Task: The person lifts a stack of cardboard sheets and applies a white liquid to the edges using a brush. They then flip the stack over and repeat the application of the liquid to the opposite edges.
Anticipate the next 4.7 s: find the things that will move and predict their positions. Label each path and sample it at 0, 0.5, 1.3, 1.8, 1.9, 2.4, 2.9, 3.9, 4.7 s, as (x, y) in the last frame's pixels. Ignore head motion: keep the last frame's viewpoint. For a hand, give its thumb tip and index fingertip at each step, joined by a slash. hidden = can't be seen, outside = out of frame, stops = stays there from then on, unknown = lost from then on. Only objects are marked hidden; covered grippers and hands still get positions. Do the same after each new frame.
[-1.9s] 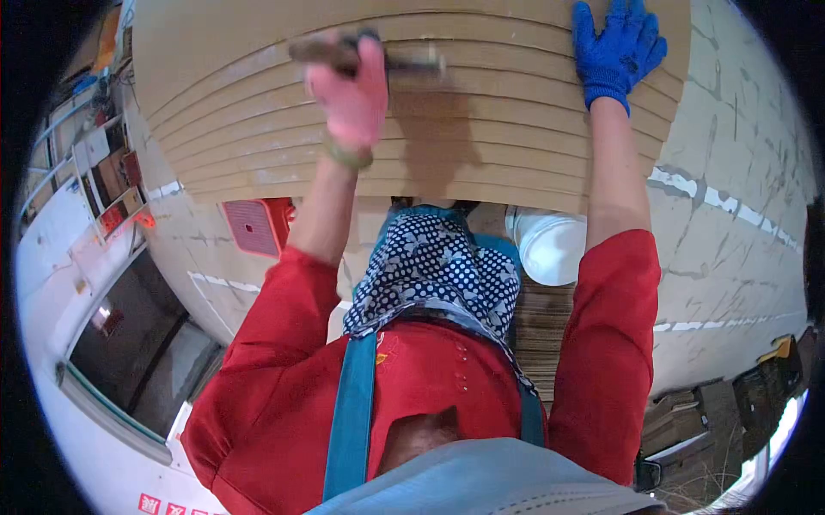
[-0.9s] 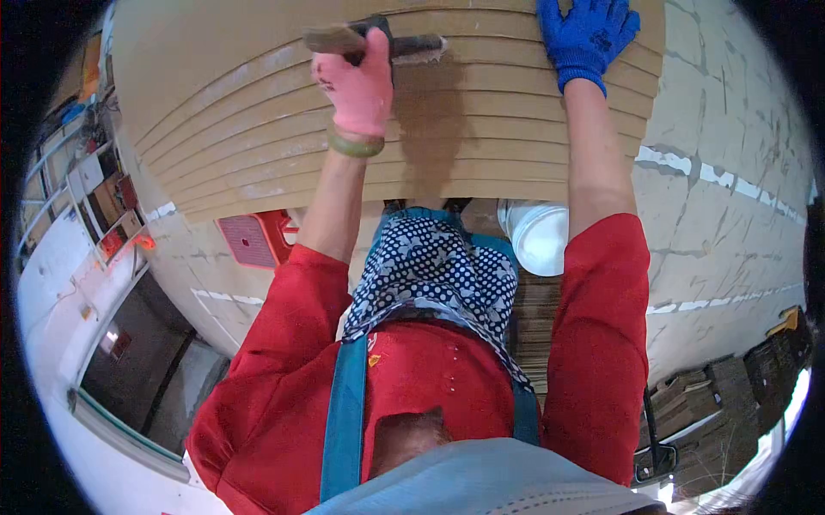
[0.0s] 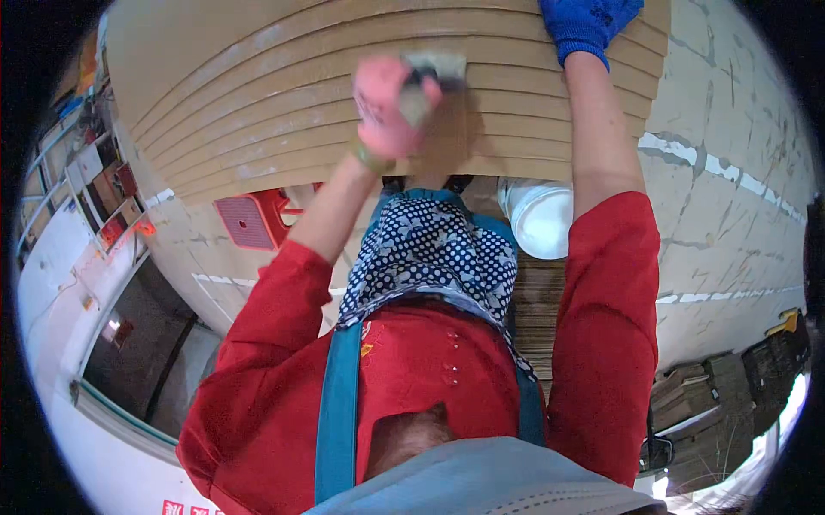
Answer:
wooden-handled glue brush: (425, 80) (407, 92) (254, 94) (226, 120) (239, 75) (278, 90) (329, 114) (424, 178) (447, 171)
left hand: (430, 85)/(414, 77) (412, 93)/(396, 90) (245, 84)/(241, 94) (218, 105)/(217, 111) (211, 75)/(210, 78) (256, 22)/(248, 27) (330, 106)/(316, 120) (429, 162)/(415, 163) (453, 170)/(444, 160)
right hand: outside outside (511, 56)/(555, 45) (511, 52)/(555, 42) (513, 56)/(557, 45) (515, 57)/(562, 48) (520, 63)/(568, 54) (533, 73)/(570, 58) (524, 67)/(564, 57)

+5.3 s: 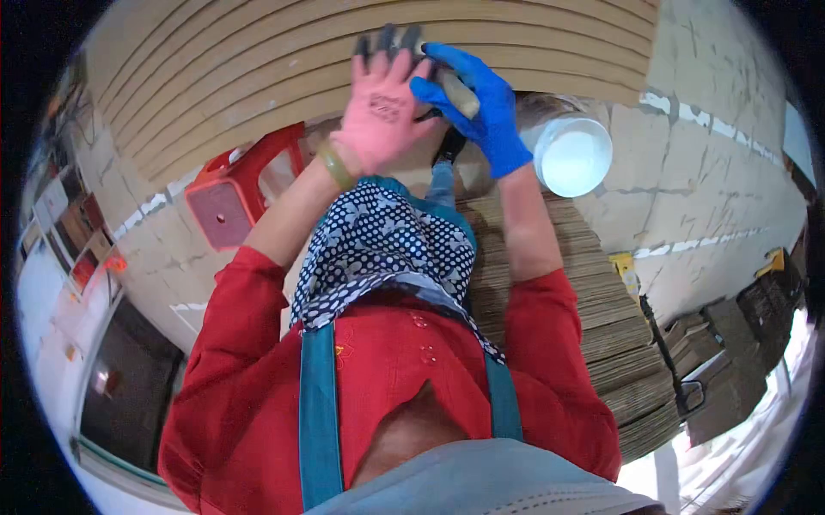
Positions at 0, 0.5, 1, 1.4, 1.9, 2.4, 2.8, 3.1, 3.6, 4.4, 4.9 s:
wooden-handled glue brush: (441, 77) (313, 113) (266, 127) (206, 108) (237, 105) (132, 49) (202, 161) (189, 107) (230, 145) (275, 86) (172, 39)
left hand: (435, 109)/(421, 64) (140, 148)/(144, 160) (143, 148)/(144, 162) (136, 150)/(134, 164) (140, 147)/(140, 163) stops
right hand: (432, 79)/(445, 46) (307, 111)/(313, 112) (267, 133)/(270, 133) (203, 115)/(204, 112) (237, 107)/(235, 89) (123, 56)/(118, 50) (200, 150)/(199, 148) (186, 111)/(182, 109) (237, 159)/(229, 151) (281, 100)/(268, 87) (157, 35)/(151, 30)

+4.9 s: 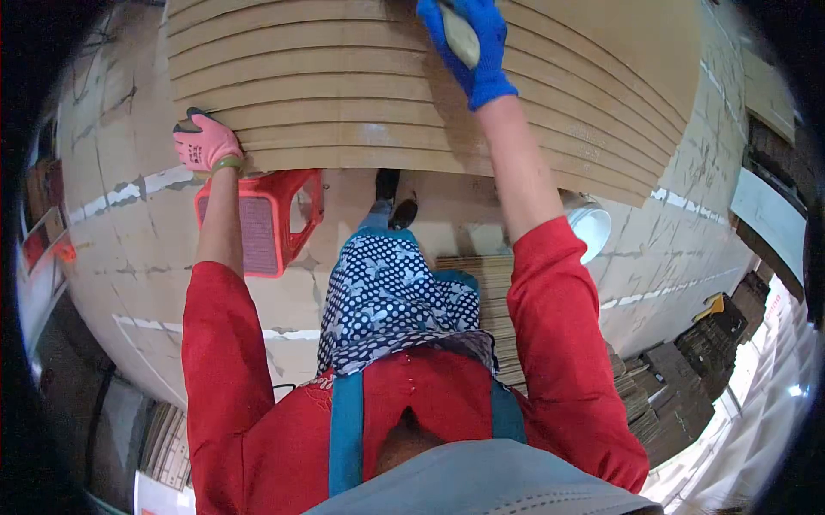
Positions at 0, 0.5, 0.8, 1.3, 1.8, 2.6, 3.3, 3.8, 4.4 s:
wooden-handled glue brush: (454, 26) (399, 126) (379, 171) (385, 179) (458, 215) (554, 218) (608, 160) (565, 207) (549, 234)
right hand: outside outside (367, 193)/(368, 188) (377, 178)/(381, 168) (449, 220)/(450, 212) (549, 223)/(554, 215) (626, 161)/(624, 151) (571, 208)/(569, 203) (565, 231)/(560, 227)

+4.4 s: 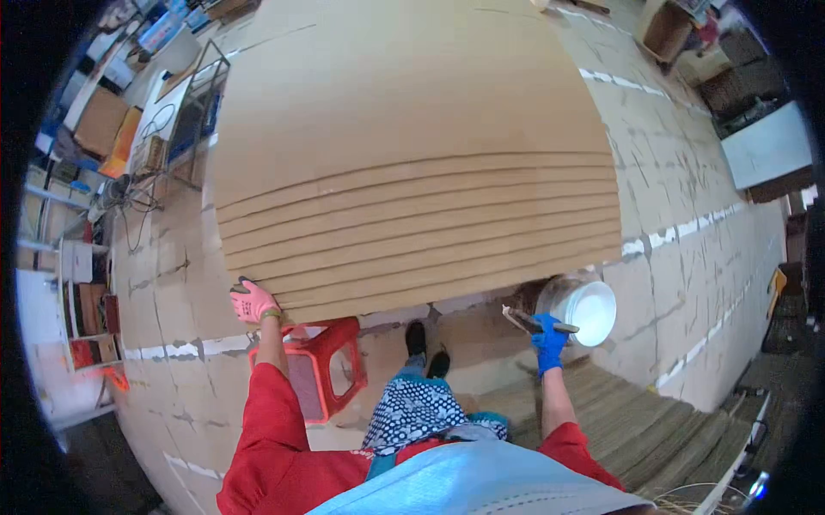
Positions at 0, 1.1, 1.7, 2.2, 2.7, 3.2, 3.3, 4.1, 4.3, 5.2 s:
wooden-handled glue brush: (531, 322) (448, 326) (400, 346) (400, 304) (358, 187) (354, 246) (359, 249) (438, 331) (494, 292) (532, 325)
right hand: (544, 312)/(538, 312) (440, 326)/(440, 323) (386, 351)/(387, 345) (383, 314)/(381, 306) (338, 194)/(337, 190) (327, 244)/(327, 243) (325, 252)/(324, 252) (433, 344)/(430, 332) (493, 304)/(493, 293) (539, 316)/(540, 313)

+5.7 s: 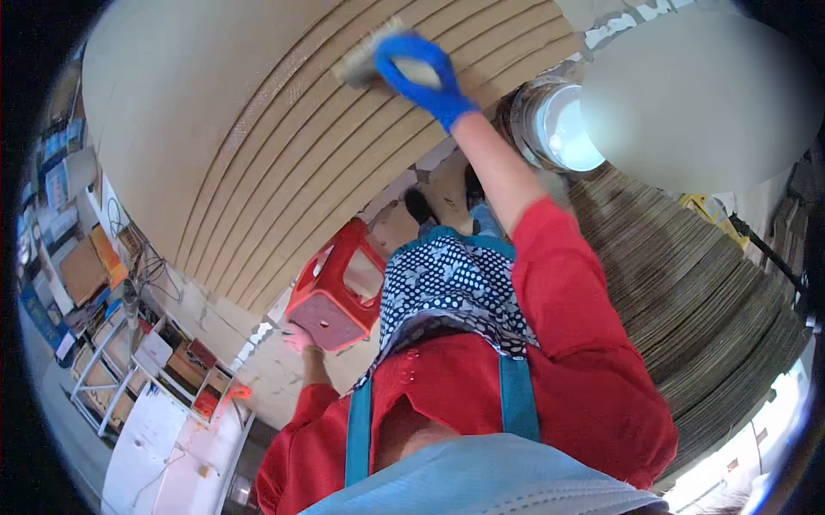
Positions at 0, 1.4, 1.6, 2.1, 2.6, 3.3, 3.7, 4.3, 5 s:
wooden-handled glue brush: (384, 59) (593, 141) hidden hidden hidden hidden hidden hidden hidden
left hand: (293, 318)/(283, 330) (376, 245)/(380, 251) (387, 234)/(385, 238) (433, 218)/(421, 209) unknown
right hand: (385, 65)/(387, 52) (581, 186)/(581, 186) (554, 220)/(553, 221) (529, 298)/(533, 296) (498, 336)/(493, 337) (506, 338)/(504, 334) (500, 327)/(501, 323) (506, 335)/(500, 334) (525, 327)/(517, 325)

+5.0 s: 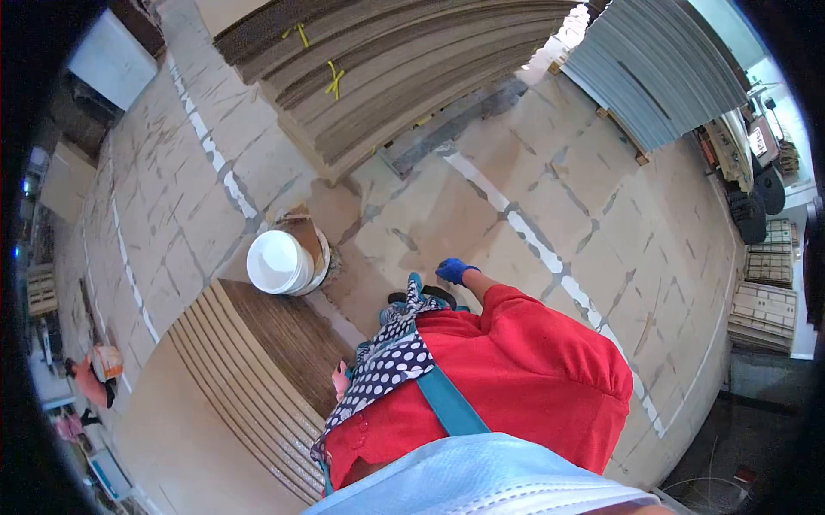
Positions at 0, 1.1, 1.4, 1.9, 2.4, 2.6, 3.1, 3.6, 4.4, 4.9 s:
fanned stack of cardboard sheets: (200, 418) (200, 418) (200, 418) (200, 418) (200, 418) (256, 441) (279, 430) (276, 429) (253, 420) (275, 449)
left hand: (346, 362)/(343, 362) (373, 399)/(371, 415) (411, 428)/(427, 444) (422, 497)/(443, 502) (426, 505)/(429, 498) (417, 504)/(427, 495) (411, 509)/(425, 500) outside/(418, 513) (405, 510)/(406, 511) (412, 510)/(411, 513)
right hand: (435, 272)/(440, 277) (366, 261)/(372, 261) (339, 286)/(344, 280) (290, 275)/(283, 279) (212, 291)/(203, 276) (221, 272)/(209, 269) (208, 285)/(214, 271) (200, 279)/(201, 280) (208, 279)/(208, 276) (200, 269)/(195, 269)

